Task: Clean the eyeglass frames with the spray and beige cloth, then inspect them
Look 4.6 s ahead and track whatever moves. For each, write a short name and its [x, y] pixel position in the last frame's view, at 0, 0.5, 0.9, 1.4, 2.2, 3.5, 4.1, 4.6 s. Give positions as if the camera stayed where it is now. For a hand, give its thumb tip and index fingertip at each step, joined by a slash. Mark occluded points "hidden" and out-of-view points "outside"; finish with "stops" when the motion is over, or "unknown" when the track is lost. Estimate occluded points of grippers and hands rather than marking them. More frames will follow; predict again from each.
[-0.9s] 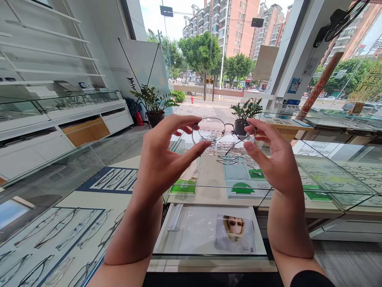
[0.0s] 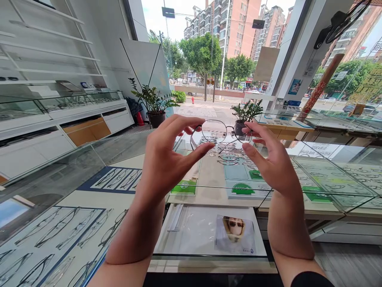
left hand: [220, 146]/[206, 125] [214, 144]/[204, 123] [214, 144]/[204, 124] [216, 146]/[203, 123] [220, 141]/[202, 117] [220, 148]/[204, 119] [220, 145]/[206, 119] [219, 146]/[214, 124]
right hand: [243, 144]/[242, 123] [244, 144]/[248, 123] [244, 144]/[248, 123] [244, 144]/[248, 121] [243, 142]/[249, 117] [267, 132]/[262, 129] [266, 131]/[259, 125] [247, 137]/[244, 134]

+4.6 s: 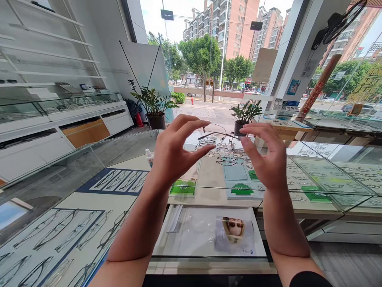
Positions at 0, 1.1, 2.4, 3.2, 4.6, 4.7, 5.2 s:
black thin-rimmed eyeglasses: [227, 136] [224, 140] [217, 163] [213, 154] [205, 158] stops
left hand: [217, 146]/[211, 125] [217, 149]/[211, 129] [217, 165]/[214, 168] [209, 155]/[208, 157] [203, 155]/[203, 155] [202, 155]/[203, 155] [202, 149]/[201, 150]
right hand: [244, 137]/[241, 134] [231, 145]/[230, 148] [218, 166]/[219, 167] [228, 170]/[236, 177] stops

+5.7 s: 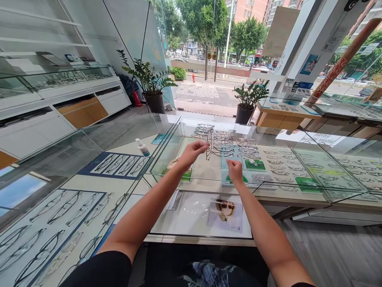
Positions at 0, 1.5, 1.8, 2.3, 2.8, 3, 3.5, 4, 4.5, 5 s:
rose-gold thin-rimmed eyeglasses: [208, 149] [212, 160] [210, 160] [206, 157] [208, 153] [210, 151] [215, 153] [215, 153] [215, 156] [215, 158]
left hand: [209, 146]/[206, 148] [212, 159]/[210, 160] [209, 155]/[209, 157] [203, 152]/[203, 154] [207, 156]/[208, 156] [208, 157]/[209, 156] [213, 160]/[214, 160] [211, 159]/[213, 159] [213, 161]/[213, 164] [214, 161]/[214, 164]
right hand: [226, 159]/[233, 168] [216, 162]/[216, 164] [218, 163]/[220, 166] [218, 163]/[217, 169] [211, 169]/[210, 157] [218, 164]/[220, 152] [230, 158]/[235, 145] [218, 162]/[217, 155] [210, 166]/[208, 158] [212, 165]/[208, 161]

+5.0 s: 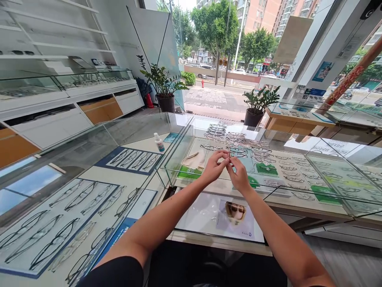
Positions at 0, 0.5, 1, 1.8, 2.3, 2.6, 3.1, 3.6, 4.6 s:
rose-gold thin-rimmed eyeglasses: [230, 156] [236, 152] [233, 154] [233, 160] [228, 168] [229, 167] [233, 163] [231, 162] [231, 164]
small spray bottle: [159, 143] [162, 140] [164, 139] [214, 157] [216, 156] [216, 156] [217, 156] [180, 141] [181, 143]
left hand: [229, 159]/[228, 162] [172, 141]/[159, 133] [168, 145]/[163, 139] [210, 139]/[216, 158] [222, 149]/[219, 156] [221, 149]/[219, 155] [223, 151]/[219, 155] [184, 144]/[182, 140] [195, 155]/[196, 150]
right hand: [226, 162]/[222, 159] [235, 159]/[228, 156] [233, 160]/[227, 157] [231, 160]/[225, 163] [227, 162]/[222, 167] [230, 160]/[224, 164] [236, 156]/[230, 158] [233, 157]/[228, 159] [233, 158]/[228, 160]

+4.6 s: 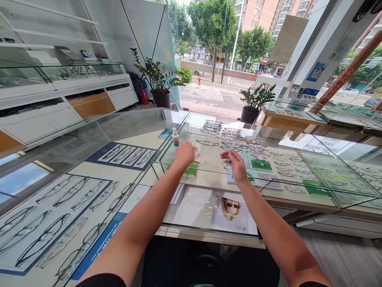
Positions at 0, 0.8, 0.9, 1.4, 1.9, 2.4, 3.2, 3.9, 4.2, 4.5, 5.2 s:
beige cleaning cloth: [195, 151] [217, 159] [219, 160] [222, 163] [223, 167] [225, 166] [225, 167] [225, 168] [227, 166] [228, 165] [227, 163]
left hand: [191, 150]/[192, 146] [214, 145]/[211, 148] [217, 148]/[214, 150] [222, 153]/[217, 153] [226, 162]/[223, 157] [226, 158]/[220, 161] [227, 154]/[224, 159] [230, 162]/[230, 167] [231, 164]/[229, 167] [234, 165]/[230, 165] [235, 160]/[231, 161]
right hand: [228, 152]/[223, 155] [230, 151]/[226, 155] [231, 150]/[227, 154] [231, 151]/[228, 154] [231, 151]/[227, 154] [233, 150]/[229, 153] [232, 151]/[229, 153] [232, 152]/[229, 155] [232, 153]/[229, 155] [232, 152]/[230, 154] [231, 152]/[233, 153]

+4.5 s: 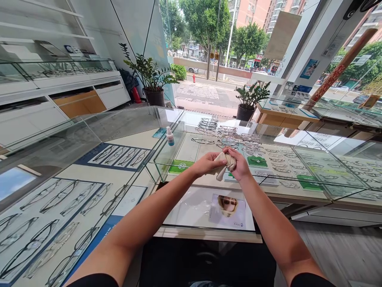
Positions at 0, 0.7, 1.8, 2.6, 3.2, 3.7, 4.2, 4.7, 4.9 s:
rose-gold thin-rimmed eyeglasses: hidden hidden hidden hidden [227, 162] [220, 154] [217, 157] [221, 160] [221, 160]
beige cleaning cloth: [224, 163] [222, 161] [222, 161] [223, 162] [223, 162] [214, 154] stops
left hand: [230, 163]/[226, 164] [231, 158]/[227, 159] [232, 160]/[228, 158] [232, 161]/[227, 161] [226, 150]/[225, 159] [213, 138]/[215, 149] [216, 141]/[216, 150] [220, 149]/[221, 148] [222, 153]/[221, 147]
right hand: [228, 150]/[225, 152] [227, 150]/[229, 151] [227, 149]/[228, 152] [227, 149]/[228, 152] [226, 148]/[226, 149] [226, 150]/[224, 153] [219, 154]/[219, 156] stops

